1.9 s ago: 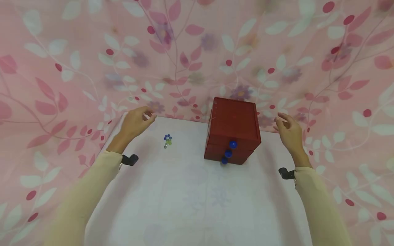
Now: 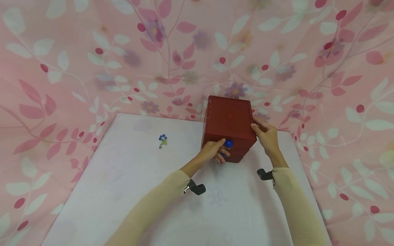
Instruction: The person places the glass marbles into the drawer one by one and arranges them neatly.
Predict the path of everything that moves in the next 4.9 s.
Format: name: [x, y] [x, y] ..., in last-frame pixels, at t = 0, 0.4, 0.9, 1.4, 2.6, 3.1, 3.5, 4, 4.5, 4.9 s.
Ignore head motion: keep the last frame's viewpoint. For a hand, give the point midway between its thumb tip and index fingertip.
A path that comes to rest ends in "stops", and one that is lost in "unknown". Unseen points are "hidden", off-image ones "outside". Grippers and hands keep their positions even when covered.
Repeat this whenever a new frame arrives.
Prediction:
red drawer with blue knob: [229, 141] [230, 141] [230, 144] [229, 150] [228, 158] stops
left hand: [227, 145] [229, 145] [228, 150] [228, 162] [225, 183] [224, 185] [224, 185] [195, 175] [165, 152] [158, 147]

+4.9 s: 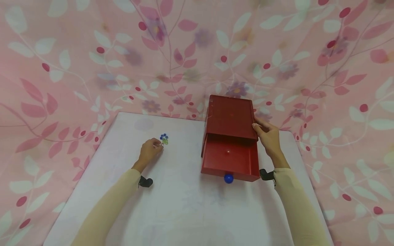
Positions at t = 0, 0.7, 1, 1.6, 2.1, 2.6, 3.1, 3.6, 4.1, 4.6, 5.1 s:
dark green glass marble: [161, 146] [161, 145] [161, 145] [162, 137] [175, 133] [194, 137] [211, 146] [220, 153] [220, 159] hidden hidden
left hand: [159, 146] [159, 146] [159, 146] [159, 139] [174, 133] [192, 137] [209, 146] [220, 154] [222, 162] [221, 163] [219, 167]

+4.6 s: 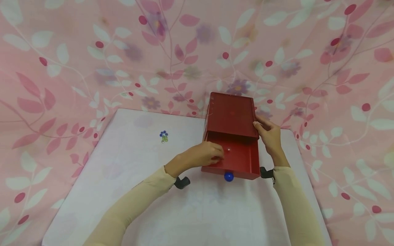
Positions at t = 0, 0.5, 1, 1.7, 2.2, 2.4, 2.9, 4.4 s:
left hand: [221, 162] [220, 165] [221, 162] [200, 140] [180, 141] [173, 141] [164, 140] [160, 141]

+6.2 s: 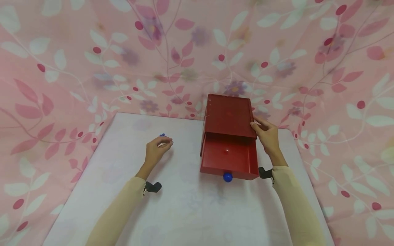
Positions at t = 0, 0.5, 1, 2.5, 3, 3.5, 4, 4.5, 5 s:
clear whitish glass marble: [172, 141] [173, 143] [177, 142] [204, 140] [215, 148] [219, 155] hidden hidden hidden
left hand: [169, 143] [170, 143] [175, 143] [202, 141] [214, 150] [219, 158] [223, 163] stops

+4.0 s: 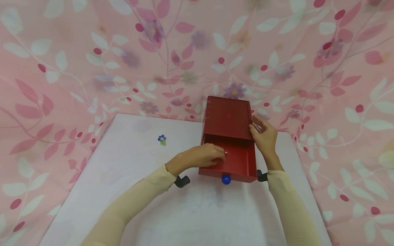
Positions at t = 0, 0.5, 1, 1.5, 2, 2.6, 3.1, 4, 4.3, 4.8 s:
left hand: [221, 165] [222, 166] [222, 166] [224, 165] [222, 159] [200, 141] [180, 139] [159, 143] stops

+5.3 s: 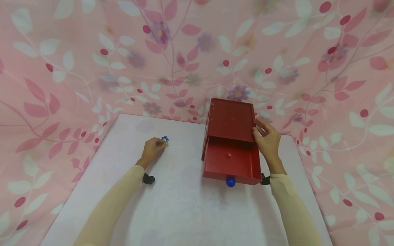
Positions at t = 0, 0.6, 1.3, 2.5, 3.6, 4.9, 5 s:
yellow-green glass marble: [164, 144] [164, 144] [165, 143] [168, 142] [187, 136] [217, 144] [219, 146]
left hand: [162, 145] [162, 145] [163, 145] [166, 140] [185, 136] [214, 145] [216, 147]

